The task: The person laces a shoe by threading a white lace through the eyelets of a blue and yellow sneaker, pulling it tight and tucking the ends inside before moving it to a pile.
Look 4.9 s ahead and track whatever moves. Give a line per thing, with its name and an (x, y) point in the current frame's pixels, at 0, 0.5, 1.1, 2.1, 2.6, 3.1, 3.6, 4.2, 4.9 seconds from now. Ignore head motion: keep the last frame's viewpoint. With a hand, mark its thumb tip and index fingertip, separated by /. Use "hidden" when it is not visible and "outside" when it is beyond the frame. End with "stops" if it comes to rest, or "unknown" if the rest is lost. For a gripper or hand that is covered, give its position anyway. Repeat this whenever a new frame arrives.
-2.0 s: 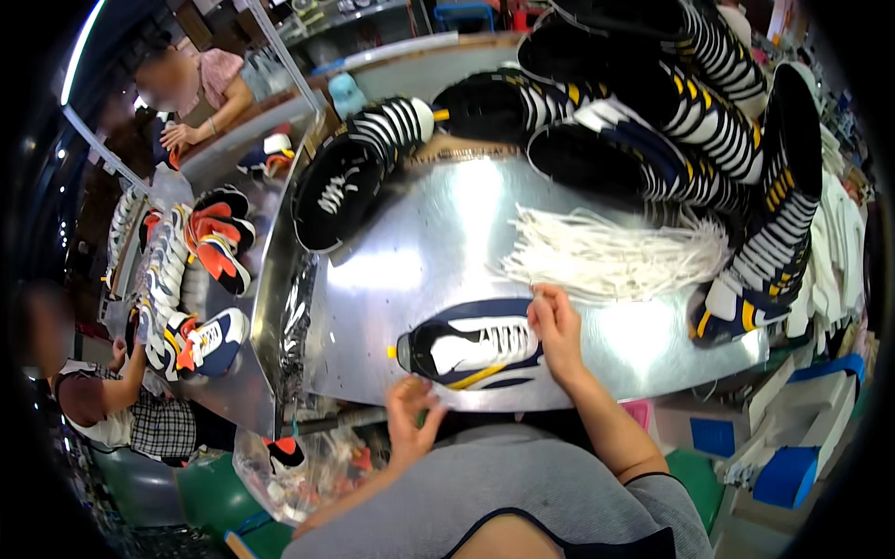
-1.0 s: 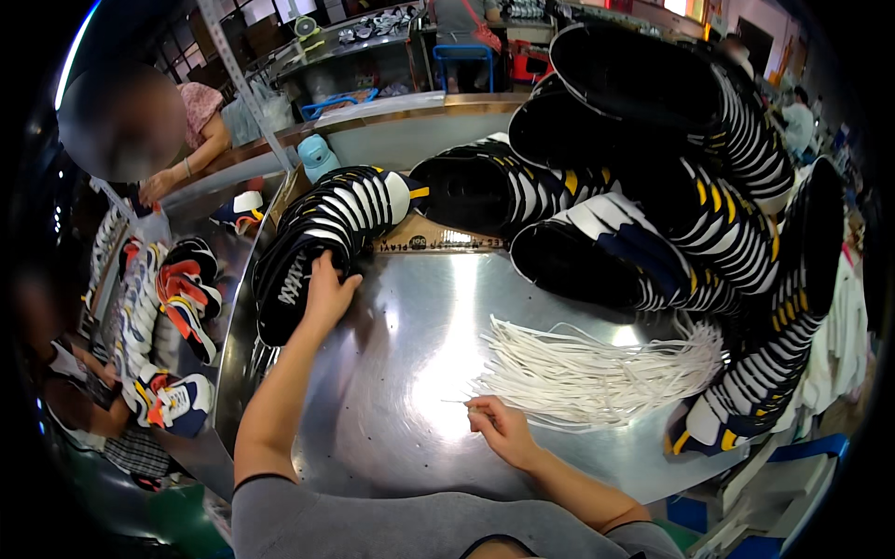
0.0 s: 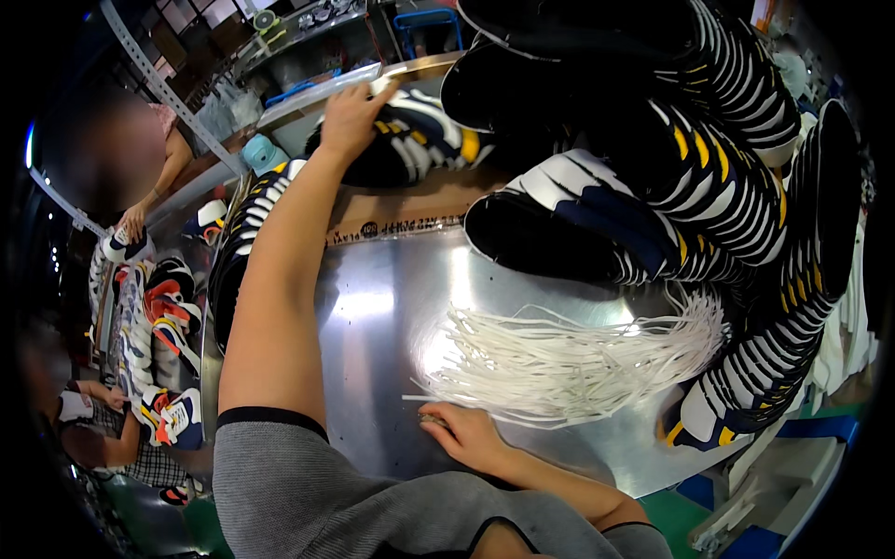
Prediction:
tall stack of nested shoe uppers: (406, 137) (321, 83) (389, 237) (404, 317) (404, 317) (404, 317) (404, 317) (404, 317) hidden
short stack of nested shoe uppers: hidden hidden hidden (369, 367) (346, 386) (363, 386) stops
navy, white and yellow shoe upper: hidden hidden hidden hidden (376, 362) (316, 483) (395, 487) (411, 466) (397, 472)
white shoelace: hidden hidden hidden hidden hidden (534, 460) (556, 517) (448, 484) (431, 498)
small lacing hook tool: (431, 419) (428, 420) (415, 427) (520, 330) (476, 384) (483, 393) (476, 429) (467, 476) (438, 495)
left hand: (367, 120)/(397, 84) (274, 90)/(278, 46) (300, 241)/(297, 184) (453, 391)/(414, 343) (394, 380)/(353, 338) (248, 500)/(276, 442) (393, 499)/(380, 482) (414, 455)/(446, 447) (417, 479)/(426, 466)
right hand: (426, 424)/(425, 409) (423, 426)/(424, 412) (415, 439)/(415, 425) (516, 334)/(516, 322) (469, 388)/(468, 380) (474, 397)/(479, 386) (527, 553)/(530, 541) (446, 474)/(440, 472) (436, 504)/(445, 491)

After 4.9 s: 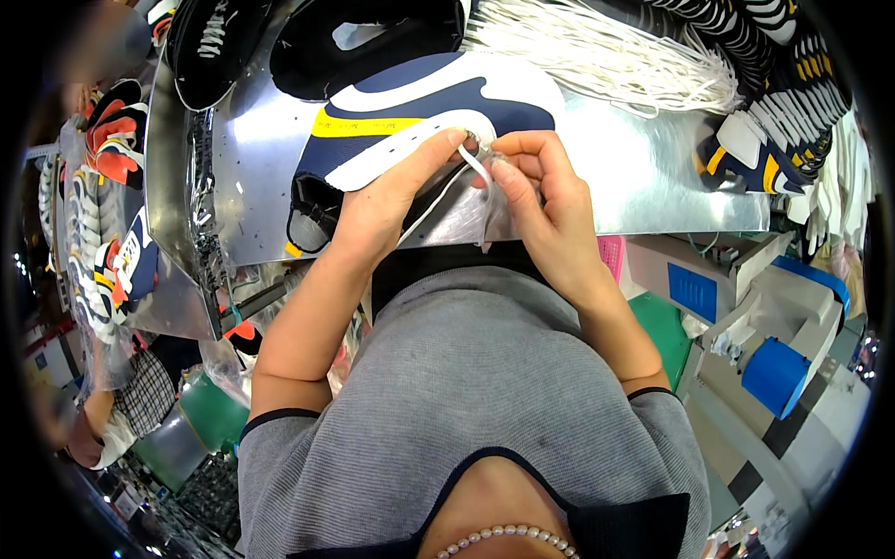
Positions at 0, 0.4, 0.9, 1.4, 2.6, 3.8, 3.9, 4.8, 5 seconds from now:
navy, white and yellow shoe upper: (420, 140) (420, 137) (393, 143) (407, 129) (416, 161) (421, 164) (400, 154) stops
white shoelace: (475, 170) (464, 189) (449, 197) (460, 161) (467, 178) (469, 197) (458, 196) (465, 216) (458, 210)
small lacing hook tool: (489, 155) (489, 148) (609, 101) (550, 85) (496, 138) (494, 198) (588, 182) (542, 127) (539, 132)
left hand: (453, 139)/(460, 129) (459, 149)/(462, 135) (418, 157)/(424, 141) (427, 187)/(414, 151) (438, 180)/(431, 156) (434, 188)/(439, 174) (411, 191)/(416, 182) (418, 153)/(418, 146) (427, 151)/(427, 144)
right hand: (491, 166)/(497, 151) (494, 154)/(499, 151) (565, 115)/(584, 79) (519, 86)/(538, 71) (466, 145)/(463, 121) (491, 207)/(499, 186) (557, 187)/(569, 164) (508, 130)/(526, 114) (496, 139)/(522, 119)

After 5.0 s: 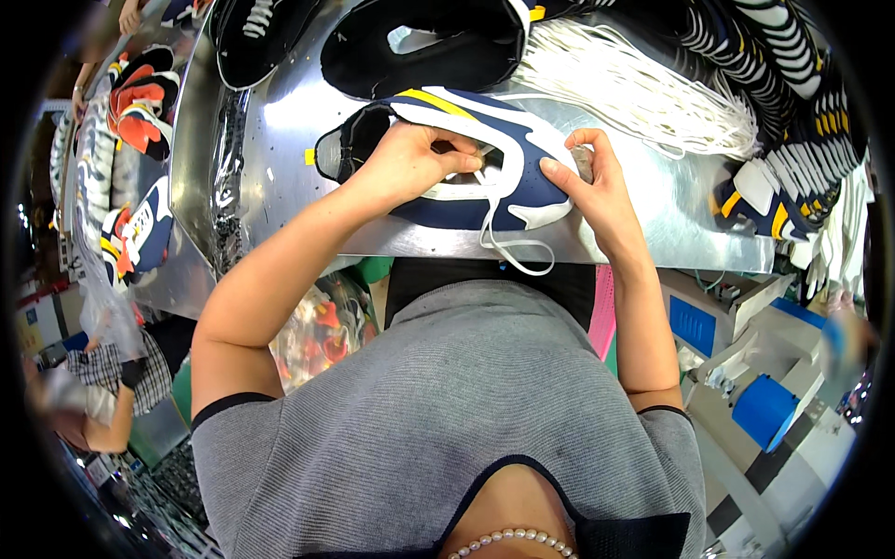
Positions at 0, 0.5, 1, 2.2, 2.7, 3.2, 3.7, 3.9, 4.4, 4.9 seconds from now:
navy, white and yellow shoe upper: (450, 158) (531, 172) (561, 156) (503, 158) (507, 164) (503, 172) (500, 179) (500, 181) (509, 183) (511, 186)
white shoelace: (494, 224) (360, 134) (583, 174) (551, 188) (546, 197) (538, 201) (564, 182) (545, 177) (552, 197) (563, 207)
small lacing hook tool: (582, 161) (634, 172) (660, 172) (579, 170) (566, 146) (553, 125) (559, 123) (563, 136) (566, 145) (574, 156)
left hand: (473, 163)/(472, 156) (192, 126)/(186, 128) (532, 119)/(538, 109) (529, 152)/(515, 138) (524, 160)/(521, 175) (528, 172)/(520, 152) (447, 210)/(440, 196) (498, 215)/(497, 206) (512, 192)/(497, 169) (527, 185)/(518, 102)
right hand: (542, 162)/(566, 146) (606, 174)/(611, 163) (629, 162)/(628, 146) (570, 166)/(575, 167) (561, 153)/(568, 146) (556, 125)/(554, 116) (559, 117)/(562, 110) (538, 136)/(555, 112) (550, 151)/(559, 129) (553, 159)/(556, 141)

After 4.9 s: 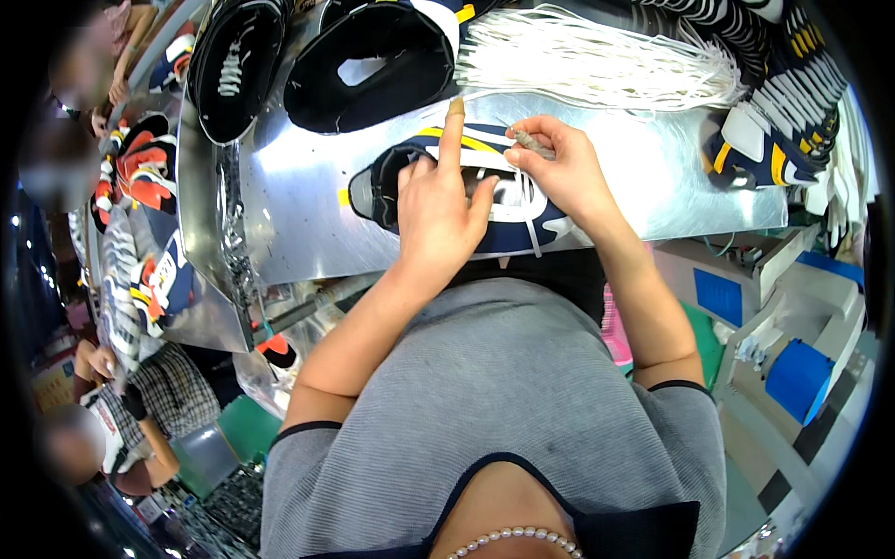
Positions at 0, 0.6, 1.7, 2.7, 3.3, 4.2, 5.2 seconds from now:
navy, white and yellow shoe upper: (468, 189) (462, 185) (485, 174) (488, 178) (471, 158) (465, 158) (464, 154)
white shoelace: (523, 198) (511, 196) (525, 180) (541, 207) (515, 149) (503, 186) (506, 159)
small lacing hook tool: (531, 144) (525, 144) (537, 129) (547, 159) (550, 191) (513, 203) (528, 197)
left hand: (486, 184)/(452, 107) (489, 178)/(479, 108) (503, 187)/(502, 108) (498, 172)/(484, 114) (484, 200)/(468, 143) (478, 191)/(471, 164) (488, 190)/(470, 176)
right hand: (509, 152)/(511, 134) (510, 145)/(521, 131) (526, 136)/(534, 120) (537, 166)/(542, 153) (524, 193)/(538, 183) (501, 210)/(505, 213) (521, 194)/(530, 192)

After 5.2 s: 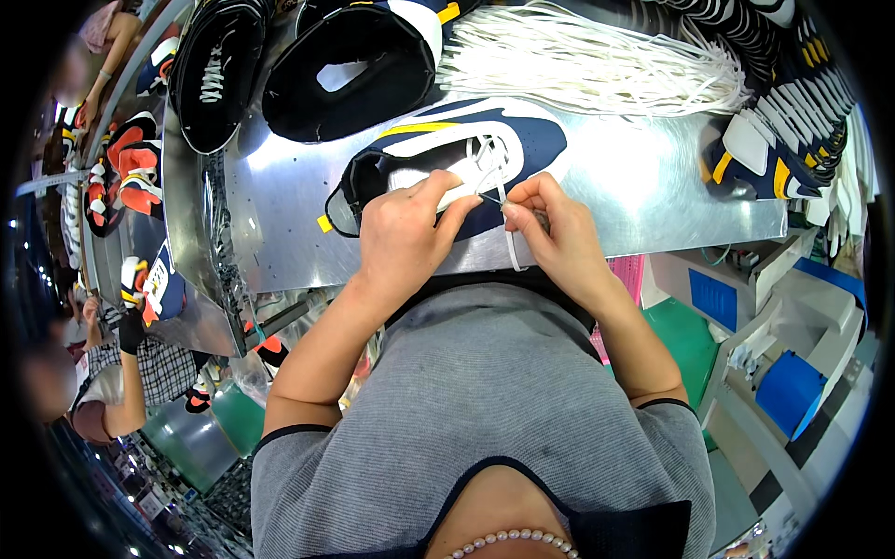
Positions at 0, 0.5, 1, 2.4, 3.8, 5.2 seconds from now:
navy, white and yellow shoe upper: (447, 165) (455, 185) (438, 196) (422, 206) (430, 141) (434, 172)
white shoelace: (492, 170) (490, 201) (481, 240) (467, 225) (448, 146) (483, 170)
small lacing hook tool: (515, 210) (516, 226) (483, 202) (491, 196) (539, 263) (523, 196)
left hand: (473, 203)/(454, 188) (468, 238)/(457, 208) (462, 254)/(452, 241) (444, 202)/(424, 162) (436, 185)/(426, 177) (471, 198)/(450, 184)
right hand: (507, 207)/(517, 203) (507, 230)/(519, 213) (467, 220)/(460, 201) (474, 199)/(484, 181) (511, 264)/(516, 248) (497, 193)/(505, 179)

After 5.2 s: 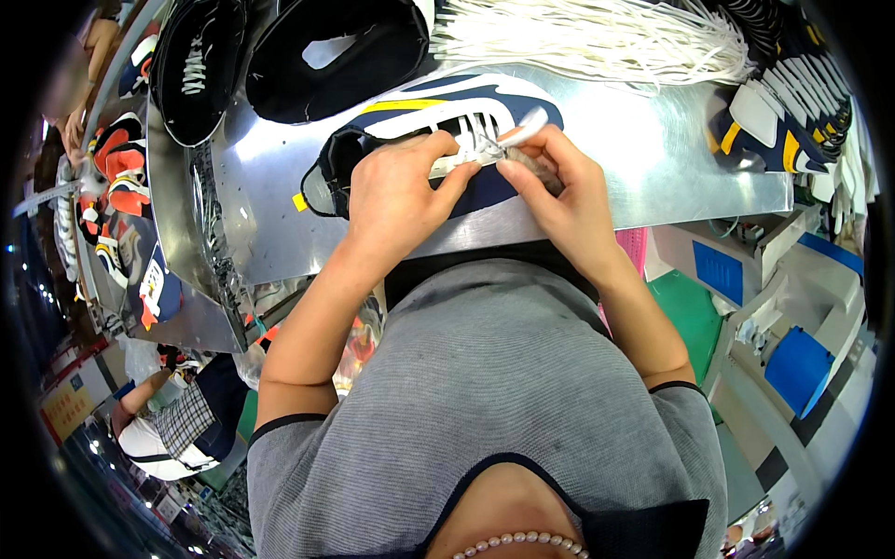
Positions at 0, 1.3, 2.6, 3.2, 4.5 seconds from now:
navy, white and yellow shoe upper: (434, 144) (439, 141) (444, 155) (424, 170) (415, 159)
white shoelace: (487, 140) (481, 135) (486, 172) (460, 179) (465, 171)
small lacing hook tool: (531, 166) (527, 187) hidden (513, 115) (493, 144)
left hand: (474, 170)/(451, 156) (476, 177)/(453, 161) (462, 210)/(452, 198) (427, 141)/(415, 112) (437, 150)/(405, 108)
right hand: (503, 164)/(511, 149) (511, 185)/(522, 180) unknown

